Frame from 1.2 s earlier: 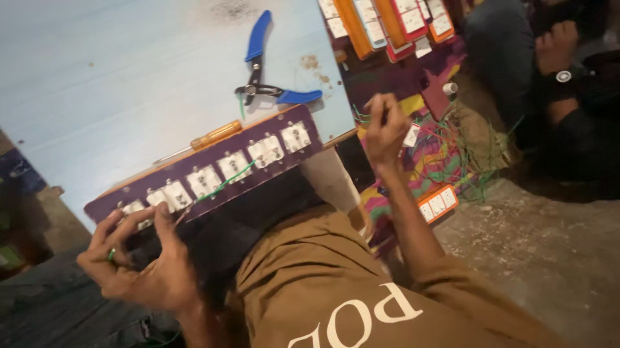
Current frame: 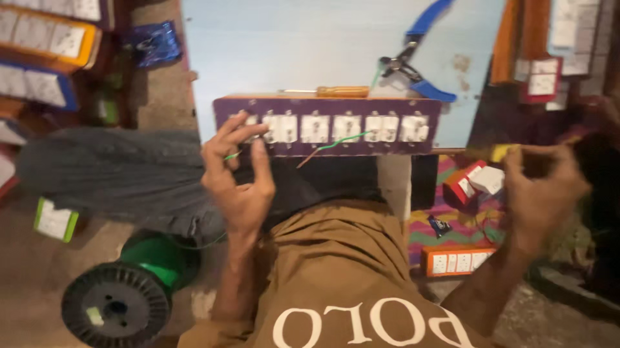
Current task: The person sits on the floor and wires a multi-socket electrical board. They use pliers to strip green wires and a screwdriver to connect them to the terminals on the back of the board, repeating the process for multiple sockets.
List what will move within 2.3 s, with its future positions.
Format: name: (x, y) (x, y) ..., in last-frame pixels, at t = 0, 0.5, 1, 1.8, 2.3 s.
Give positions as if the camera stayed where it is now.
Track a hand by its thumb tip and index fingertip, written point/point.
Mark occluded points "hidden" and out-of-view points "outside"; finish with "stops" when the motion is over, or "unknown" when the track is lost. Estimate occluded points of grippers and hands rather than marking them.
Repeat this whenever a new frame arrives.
green wire: (232, 157) (230, 161) (232, 158) (223, 171) (260, 173)
left hand: (258, 142)/(244, 147) (250, 147)/(237, 155) (247, 149)/(247, 140) (260, 167)/(235, 163) (296, 141)/(276, 158)
right hand: (513, 157)/(524, 160) (271, 151)/(269, 142) (271, 147)/(280, 146) (274, 178)/(286, 179) (467, 206)/(463, 212)

